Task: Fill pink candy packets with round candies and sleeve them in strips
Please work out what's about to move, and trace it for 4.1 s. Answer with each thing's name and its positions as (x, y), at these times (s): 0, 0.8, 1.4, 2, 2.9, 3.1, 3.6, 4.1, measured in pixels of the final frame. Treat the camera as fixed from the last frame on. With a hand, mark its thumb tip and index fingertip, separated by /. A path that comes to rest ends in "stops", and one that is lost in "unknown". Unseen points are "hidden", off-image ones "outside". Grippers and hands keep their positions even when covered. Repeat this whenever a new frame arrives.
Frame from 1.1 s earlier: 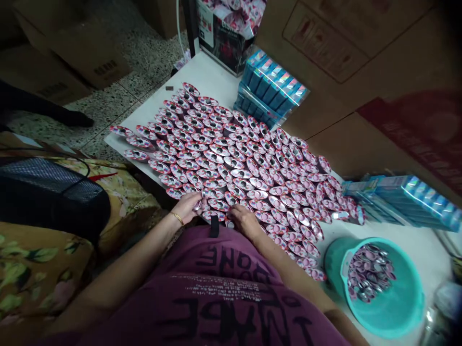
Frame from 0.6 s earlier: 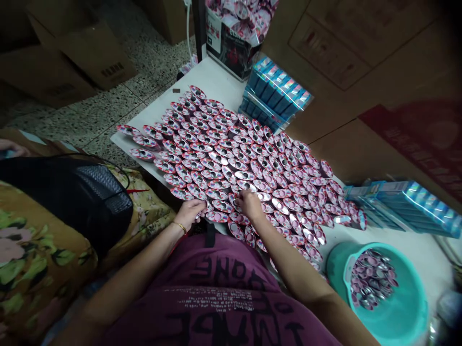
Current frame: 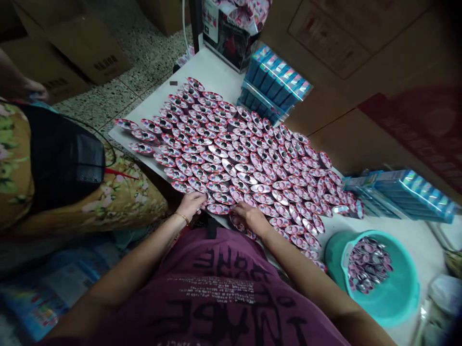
first handful of round pink foil-backed candies: (201, 204) (193, 202) (176, 213) (179, 204) (219, 192) (218, 193) stops
left hand: (209, 198)/(207, 200) (199, 200)/(199, 203) (181, 203)/(185, 203) (182, 197)/(185, 195) (223, 187)/(225, 184) (222, 190)/(225, 184) stops
right hand: (235, 214)/(232, 208) (226, 193)/(226, 189) (204, 198)/(203, 197) (190, 202)/(189, 197) (252, 179)/(252, 180) (247, 178)/(251, 172) (226, 184)/(222, 181) (246, 182)/(246, 181)

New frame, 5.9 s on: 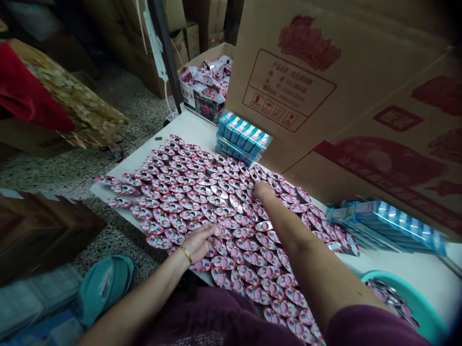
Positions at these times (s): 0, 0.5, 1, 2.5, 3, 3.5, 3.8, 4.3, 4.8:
first handful of round pink foil-backed candies: (214, 235) (227, 221) (212, 224) hidden hidden hidden hidden hidden hidden
second handful of round pink foil-backed candies: hidden hidden hidden hidden (371, 315) (339, 269) (247, 234) (236, 218) (230, 212)
left hand: (216, 227)/(219, 226) (224, 219)/(225, 215) (213, 214)/(218, 214) (216, 225)/(221, 226) (230, 229)/(235, 233) (269, 240)/(281, 249) (249, 222)/(255, 226) (235, 205)/(240, 207) (233, 205)/(237, 203)
right hand: (255, 197)/(257, 189) (233, 209)/(229, 209) (245, 195)/(247, 187) (370, 263)/(381, 261) (355, 303)/(373, 316) (330, 264)/(328, 252) (252, 239)/(247, 224) (248, 211)/(241, 206) (268, 192)/(266, 191)

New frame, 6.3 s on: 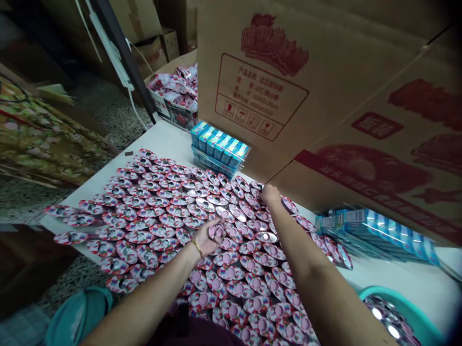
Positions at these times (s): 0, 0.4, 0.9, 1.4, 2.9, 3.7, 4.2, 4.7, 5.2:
second handful of round pink foil-backed candies: (217, 233) (217, 227) (217, 230) (214, 223) (202, 224) (198, 226) (194, 222) (189, 235) (184, 236)
left hand: (219, 220)/(222, 222) (218, 215)/(222, 218) (221, 218)/(223, 221) (216, 213)/(220, 214) (207, 217)/(208, 212) (200, 217)/(206, 212) (197, 215)/(199, 210) (192, 224)/(195, 218) (191, 227)/(193, 221)
right hand: (260, 196)/(263, 193) (251, 196)/(251, 191) (255, 188)/(255, 189) (258, 179)/(263, 181) (214, 210)/(210, 209) (237, 189)/(239, 183) (203, 223)/(203, 214) (228, 196)/(232, 192) (209, 205)/(209, 201)

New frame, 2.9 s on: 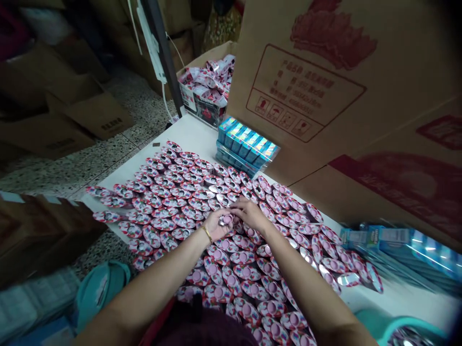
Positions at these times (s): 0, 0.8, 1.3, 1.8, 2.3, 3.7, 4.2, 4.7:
second handful of round pink foil-backed candies: (225, 221) (220, 222) (217, 218) (211, 229) (208, 229) (201, 235) (176, 261) (171, 271)
left hand: (230, 214)/(231, 210) (224, 214)/(229, 209) (221, 211)/(222, 206) (215, 220)/(218, 214) (215, 222)/(217, 216) (206, 229)/(210, 221) (181, 250)/(185, 244) unknown
right hand: (237, 208)/(233, 207) (259, 190)/(262, 185) (227, 220)/(227, 210) (250, 196)/(254, 192) (232, 203)/(232, 198) (223, 208)/(221, 209) unknown

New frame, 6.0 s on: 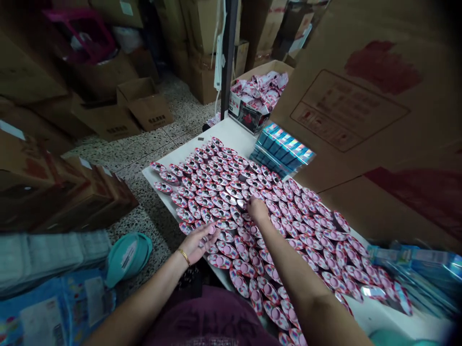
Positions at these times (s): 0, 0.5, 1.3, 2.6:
second handful of round pink foil-backed candies: (205, 240) (188, 218) (196, 213) (197, 214)
left hand: (213, 228)/(215, 223) (196, 210)/(199, 210) (203, 205)/(206, 207) (207, 203)/(210, 205)

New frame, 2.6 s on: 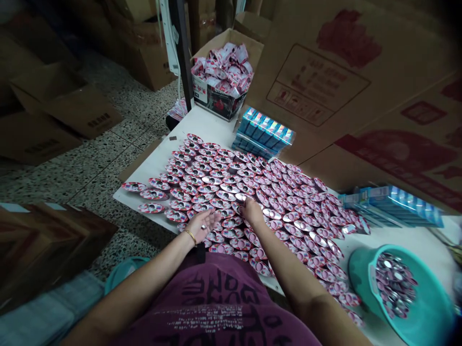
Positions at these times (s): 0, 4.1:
second handful of round pink foil-backed candies: (205, 226) (89, 329)
left hand: (211, 211)/(214, 211) (86, 324)/(94, 311)
right hand: (242, 209)/(244, 205) (97, 339)/(96, 334)

